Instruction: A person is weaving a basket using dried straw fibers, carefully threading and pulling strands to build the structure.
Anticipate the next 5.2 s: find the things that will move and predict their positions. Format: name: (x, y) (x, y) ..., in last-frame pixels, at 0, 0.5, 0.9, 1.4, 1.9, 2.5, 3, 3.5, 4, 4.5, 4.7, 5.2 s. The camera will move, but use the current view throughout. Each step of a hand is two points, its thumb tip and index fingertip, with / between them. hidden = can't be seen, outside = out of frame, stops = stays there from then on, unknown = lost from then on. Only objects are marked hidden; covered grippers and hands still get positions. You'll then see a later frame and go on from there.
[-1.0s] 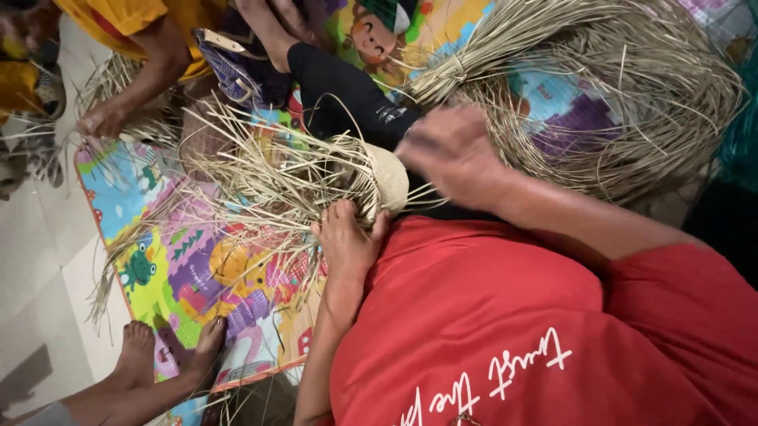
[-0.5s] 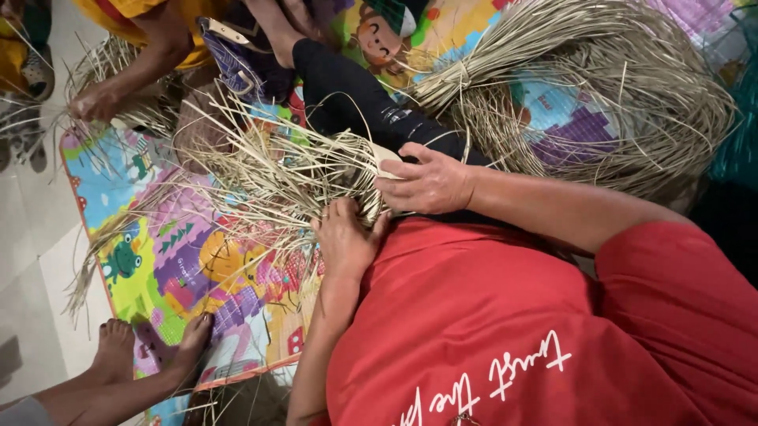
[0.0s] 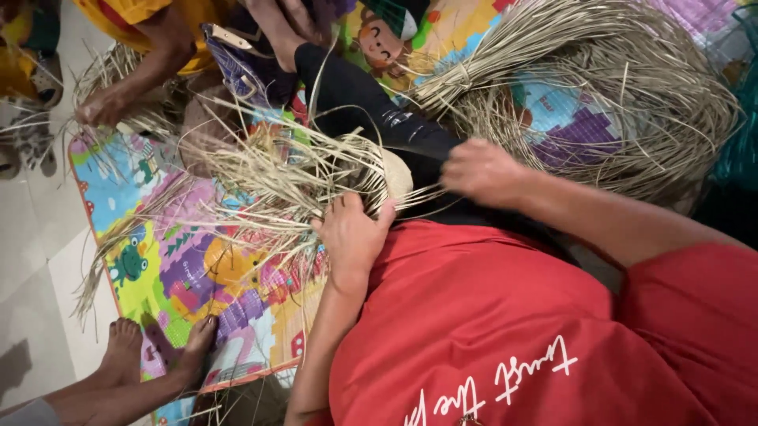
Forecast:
left hand: (397, 199)/(361, 209) (390, 205)/(358, 207) (394, 206)/(358, 204) (393, 203)/(360, 210) (395, 202)/(361, 209) (365, 213)/(340, 200) (389, 187)/(368, 159) (389, 190)/(364, 159) (368, 174)/(354, 183) (361, 183)/(356, 184) (362, 179)/(358, 188) (359, 180)/(355, 193)
right hand: (452, 189)/(450, 182) (421, 190)/(403, 185) (398, 179)/(382, 179) (403, 197)/(404, 196) (530, 166)/(533, 167) (401, 161)/(372, 167) (407, 170)/(404, 169) (517, 189)/(507, 176) (469, 113)/(476, 109) (363, 166)/(371, 146) (369, 152)/(374, 144) (406, 161)/(413, 160)

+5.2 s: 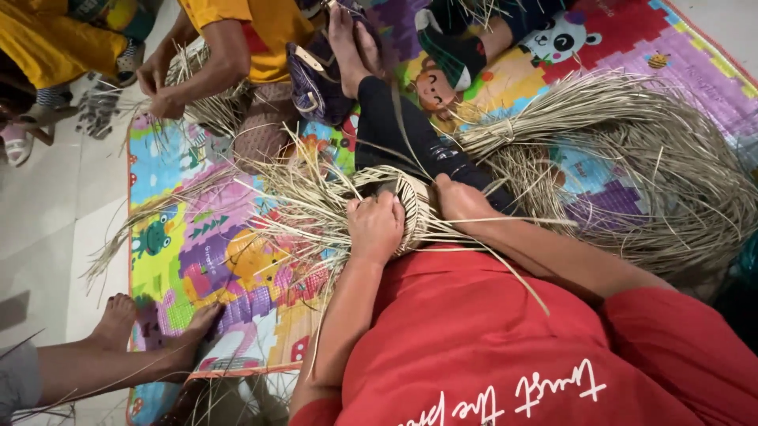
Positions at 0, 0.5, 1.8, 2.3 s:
right hand: (439, 192)/(444, 194) (536, 170)/(544, 186) (396, 171)/(406, 177) (430, 129)/(425, 134)

